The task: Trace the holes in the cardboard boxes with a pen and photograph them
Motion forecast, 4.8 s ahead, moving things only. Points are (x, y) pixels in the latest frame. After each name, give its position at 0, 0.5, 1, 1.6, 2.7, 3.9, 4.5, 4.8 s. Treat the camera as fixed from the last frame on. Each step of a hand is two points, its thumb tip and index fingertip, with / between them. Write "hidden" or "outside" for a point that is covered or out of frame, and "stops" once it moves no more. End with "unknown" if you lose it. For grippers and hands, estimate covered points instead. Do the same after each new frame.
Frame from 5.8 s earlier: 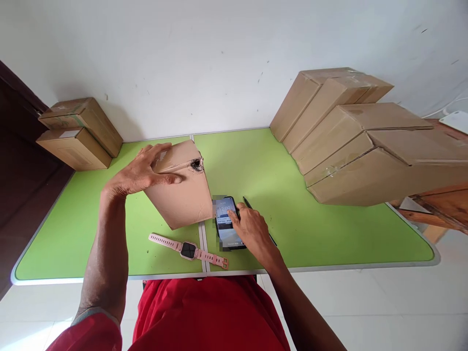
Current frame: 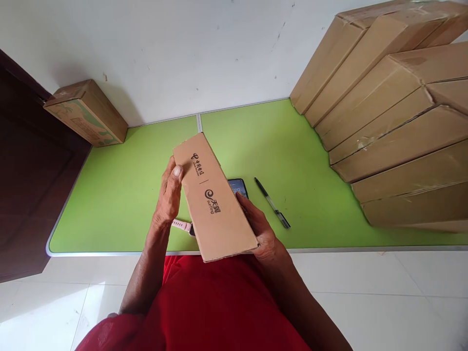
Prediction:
small brown box with white label: (214, 198) (236, 206) (231, 191) (216, 203) (203, 190) (189, 180) (199, 179) (185, 177)

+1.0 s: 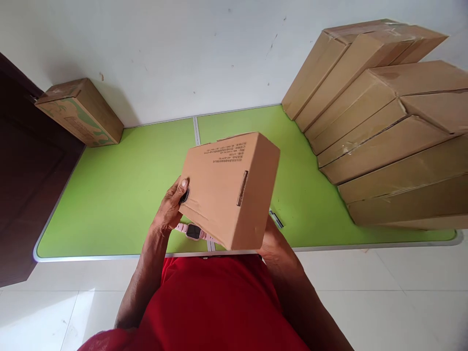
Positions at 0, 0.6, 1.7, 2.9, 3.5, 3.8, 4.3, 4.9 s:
small brown box with white label: (228, 192) (214, 203) (201, 190) (187, 180) (196, 180) (182, 178) (195, 192) (222, 207)
black and clear pen: (276, 218) (276, 218) (276, 218) (276, 218) (269, 205) (266, 202) (352, 170) (256, 196)
left hand: (189, 179)/(195, 176) (187, 174)/(185, 157) (191, 188)/(180, 162) (182, 168)/(171, 156) (192, 174)/(174, 158) (179, 170)/(165, 174) (177, 184)/(173, 179) (208, 198)/(191, 179)

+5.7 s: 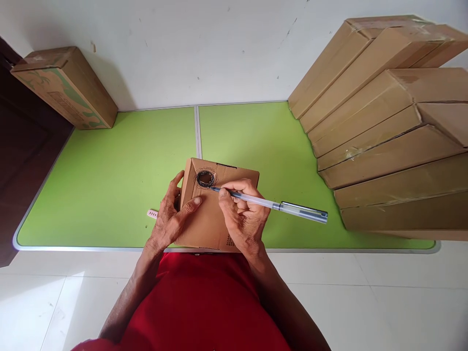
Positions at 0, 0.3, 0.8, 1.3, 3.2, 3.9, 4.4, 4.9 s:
small brown box with white label: (216, 205) (218, 204) (188, 190) (166, 185) (222, 182) (229, 182) (233, 182) (234, 184)
black smartphone: (236, 202) (236, 202) (236, 202) (236, 202) (199, 210) (205, 211) (210, 207) (212, 212)
black and clear pen: (267, 204) (277, 201) (291, 191) (250, 197) (251, 193) stops
left hand: (202, 195)/(186, 173) (203, 196)/(187, 173) (172, 184)/(160, 168) (152, 182)/(146, 174) (184, 200)/(179, 191) (184, 198)/(178, 181) stops
right hand: (221, 190)/(220, 194) (231, 180)/(230, 181) (263, 167)/(256, 158) (259, 190)/(239, 182) (221, 194)/(200, 213) (228, 194)/(207, 200) (229, 190)/(210, 195) (235, 198)/(215, 203)

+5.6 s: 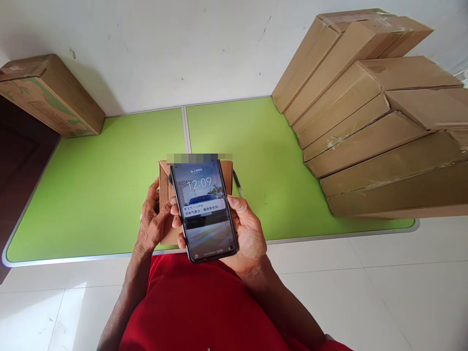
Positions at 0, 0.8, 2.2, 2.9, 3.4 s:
small brown box with white label: (179, 182) (135, 182) (308, 117) (291, 88) (294, 81)
black smartphone: (204, 210) (228, 201) (219, 194) stops
right hand: (224, 192)/(191, 196) (227, 185)/(218, 193) (268, 147)/(295, 132) (276, 123)/(289, 111) (275, 106)/(284, 108)

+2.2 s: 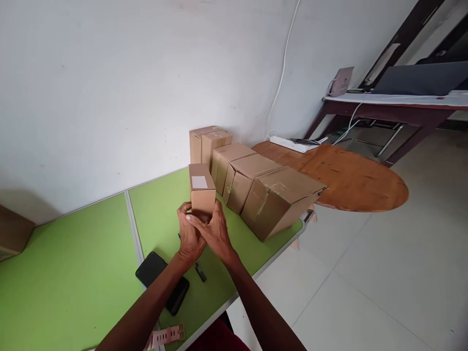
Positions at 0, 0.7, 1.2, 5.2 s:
small brown box with white label: (202, 190) (197, 166) (191, 165) (191, 165)
green-printed coconut snack box: (13, 232) (13, 232) (13, 232) outside
left hand: (206, 221)/(191, 206) (200, 195)/(190, 176) (202, 187)/(192, 173) outside
right hand: (189, 214)/(203, 197) (198, 188)/(204, 179) (193, 179)/(201, 177) outside/(83, 267)

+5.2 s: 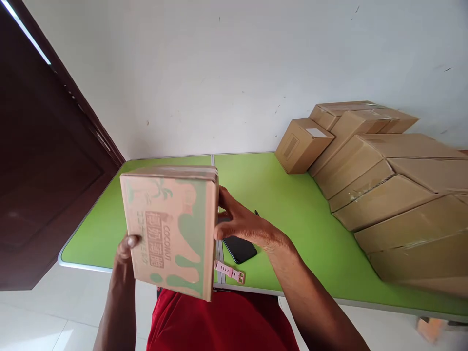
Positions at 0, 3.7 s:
green-printed coconut snack box: (171, 232) (178, 183)
left hand: (132, 234)/(159, 221) (140, 210)/(148, 199)

